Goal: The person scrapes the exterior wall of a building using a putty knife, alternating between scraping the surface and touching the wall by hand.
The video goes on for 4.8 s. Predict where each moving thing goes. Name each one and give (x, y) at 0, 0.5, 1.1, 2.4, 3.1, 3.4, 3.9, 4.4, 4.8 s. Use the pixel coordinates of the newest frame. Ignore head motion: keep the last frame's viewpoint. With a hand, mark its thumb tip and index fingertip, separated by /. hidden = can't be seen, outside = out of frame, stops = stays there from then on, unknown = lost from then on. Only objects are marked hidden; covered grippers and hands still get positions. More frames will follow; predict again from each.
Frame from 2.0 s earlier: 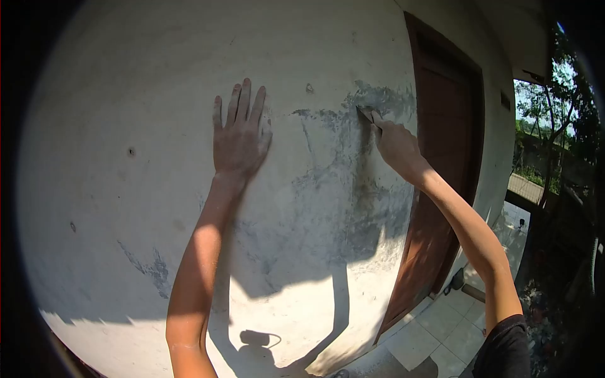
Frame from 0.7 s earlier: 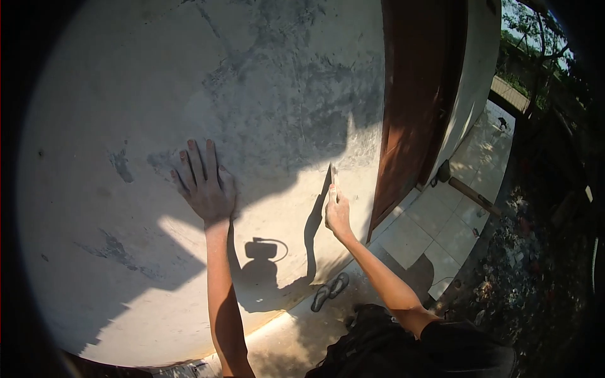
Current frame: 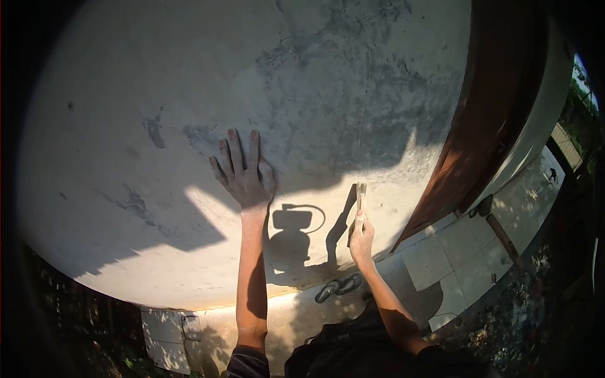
metal putty knife: (360, 202) (300, 207) (283, 206) (206, 222) (197, 215) (195, 214) (188, 218) (178, 220) (168, 217)
left hand: (258, 159)/(253, 131) (258, 215)/(247, 218) (250, 225)/(233, 225) (178, 241)/(159, 226) (183, 237)/(159, 223) (174, 236)/(152, 219) (173, 240)/(151, 220) (165, 254)/(145, 229) (173, 245)/(171, 241)
right hand: (361, 211)/(353, 226) (308, 226)/(298, 207) (295, 225)/(285, 214) (205, 239)/(206, 223) (194, 235)/(196, 219) (193, 236)/(192, 219) (187, 239)/(185, 222) (176, 238)/(179, 220) (170, 234)/(166, 214)

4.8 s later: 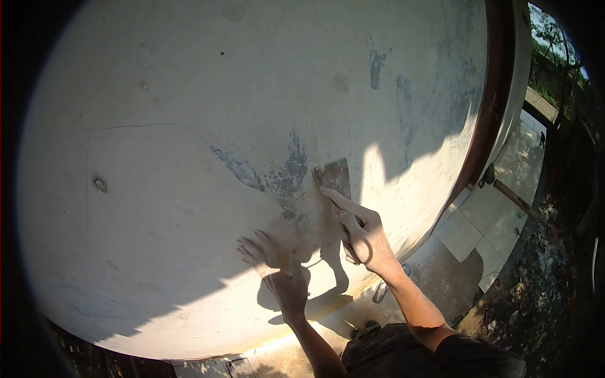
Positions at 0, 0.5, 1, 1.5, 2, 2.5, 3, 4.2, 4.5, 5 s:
metal putty knife: (337, 187) (338, 171) (328, 201) (315, 182) (318, 171) (315, 168) (313, 163) (299, 161) (297, 164) (307, 194)
left hand: (289, 251)/(278, 250) (294, 256)/(279, 253) (295, 265)/(295, 277) (299, 278)/(287, 253) (296, 256)/(261, 235) (300, 255)/(263, 234) (298, 258)/(262, 235) (300, 260)/(264, 235) (300, 259)/(262, 235) (292, 244)/(248, 222)
right hand: (344, 209)/(328, 186) (343, 203)/(326, 180) (334, 222)/(320, 197) (329, 211)/(305, 192) (331, 202)/(306, 176) (327, 205)/(302, 177) (324, 201)/(298, 175) (315, 199)/(288, 171) (311, 201)/(288, 175) (318, 219)/(295, 196)

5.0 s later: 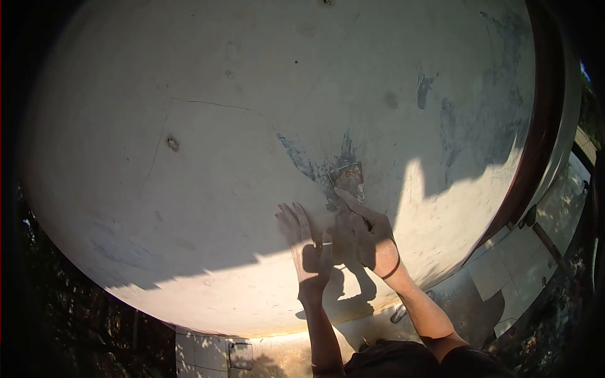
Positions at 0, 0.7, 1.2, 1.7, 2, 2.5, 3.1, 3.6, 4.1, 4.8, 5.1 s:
metal putty knife: (350, 189) (347, 182) (338, 160) (341, 185) (338, 187) (333, 165) (333, 178) (341, 187) (353, 221) (351, 215) (348, 218)
left hand: (328, 233)/(295, 205) (328, 218)/(290, 188) unknown
right hand: (355, 212)/(340, 189) (346, 209)/(333, 183) (346, 196)/(330, 170) (343, 207)/(331, 183) (340, 204)/(327, 182) (337, 197)/(323, 173) (335, 206)/(323, 182) (345, 212)/(333, 188) (349, 240)/(341, 220) stops

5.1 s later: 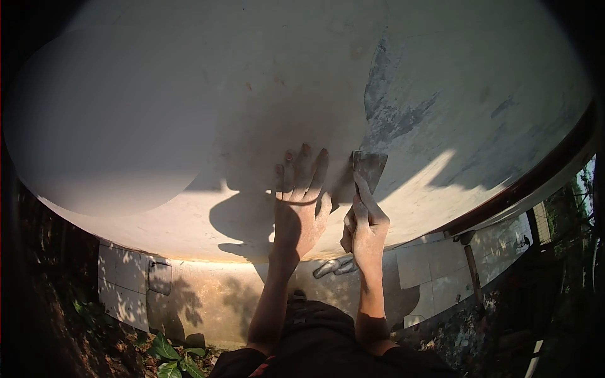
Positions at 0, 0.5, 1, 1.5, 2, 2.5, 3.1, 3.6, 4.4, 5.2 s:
metal putty knife: (367, 178) (375, 161) (371, 171) (367, 175) (369, 175) (375, 162) (371, 160) (367, 177) (366, 168) (358, 184)
left hand: (324, 192)/(322, 153) (308, 209)/(301, 173) (301, 201)/(290, 162) (297, 194)/(282, 153) (293, 203)/(285, 156) (301, 198)/(284, 157) unknown
right hand: (360, 199)/(355, 173) (364, 188)/(363, 158) (362, 194)/(361, 167) (360, 199)/(360, 171) (359, 197)/(359, 171) (367, 188)/(363, 162) (363, 194)/(357, 169) (358, 202)/(357, 173) (358, 199)/(350, 174) (345, 210)/(349, 179)

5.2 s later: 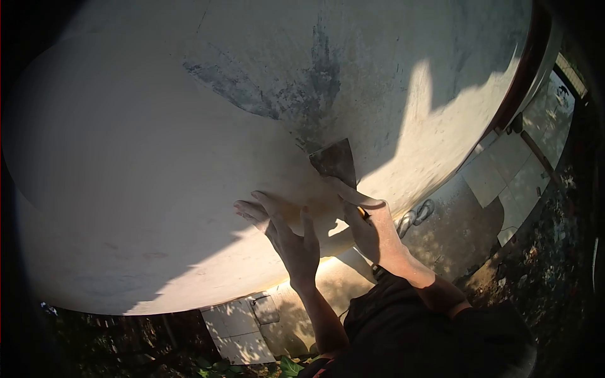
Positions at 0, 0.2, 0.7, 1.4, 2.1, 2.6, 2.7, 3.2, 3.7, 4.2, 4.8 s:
metal putty knife: (338, 170) (332, 167) (327, 159) (329, 145) (329, 148) (340, 170) (324, 150) (337, 162) (320, 139) (331, 154) (305, 112)
left hand: (304, 207)/(255, 192) (309, 210)/(273, 199) (307, 206)/(260, 192) (305, 207)/(259, 189) (305, 206)/(260, 189) (303, 204)/(254, 188) (308, 206)/(258, 190) (306, 209)/(258, 190) (299, 219)/(257, 189) (300, 216)/(261, 191) (299, 211)/(260, 192)
right hand: (341, 202)/(324, 173) (341, 206)/(321, 178) (337, 197)/(316, 168) (337, 184)/(321, 158) (334, 193)/(321, 168) (341, 199)/(327, 177) (327, 193)/(310, 167) (339, 195)/(324, 167) (327, 182)/(309, 151) (335, 191)/(321, 158) (314, 158)/(296, 124)

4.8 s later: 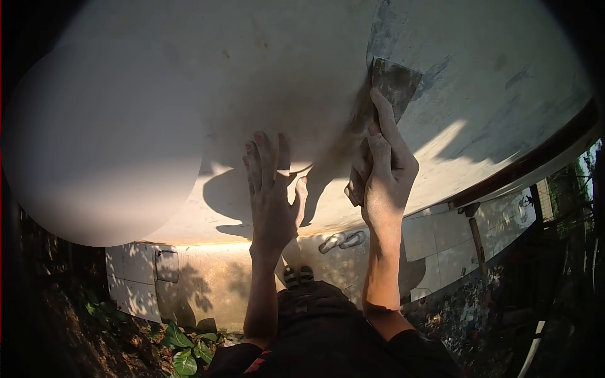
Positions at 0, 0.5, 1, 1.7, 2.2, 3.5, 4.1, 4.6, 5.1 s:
metal putty knife: (390, 97) (346, 184) (356, 134) (360, 136) (329, 135) (319, 148) (314, 129) (329, 148) (368, 87)
left hand: (301, 176)/(283, 135) (306, 186)/(290, 155) (317, 189)/(296, 152) (367, 183)/(339, 151) (351, 163)/(317, 136) (335, 196)/(322, 164) (326, 172)/(321, 155) (336, 179)/(325, 160) (371, 126)/(362, 85)
right hand: (374, 135)/(369, 100) (336, 203)/(331, 189) (350, 168)/(334, 153) (380, 176)/(372, 145) (399, 155)/(415, 123) unknown

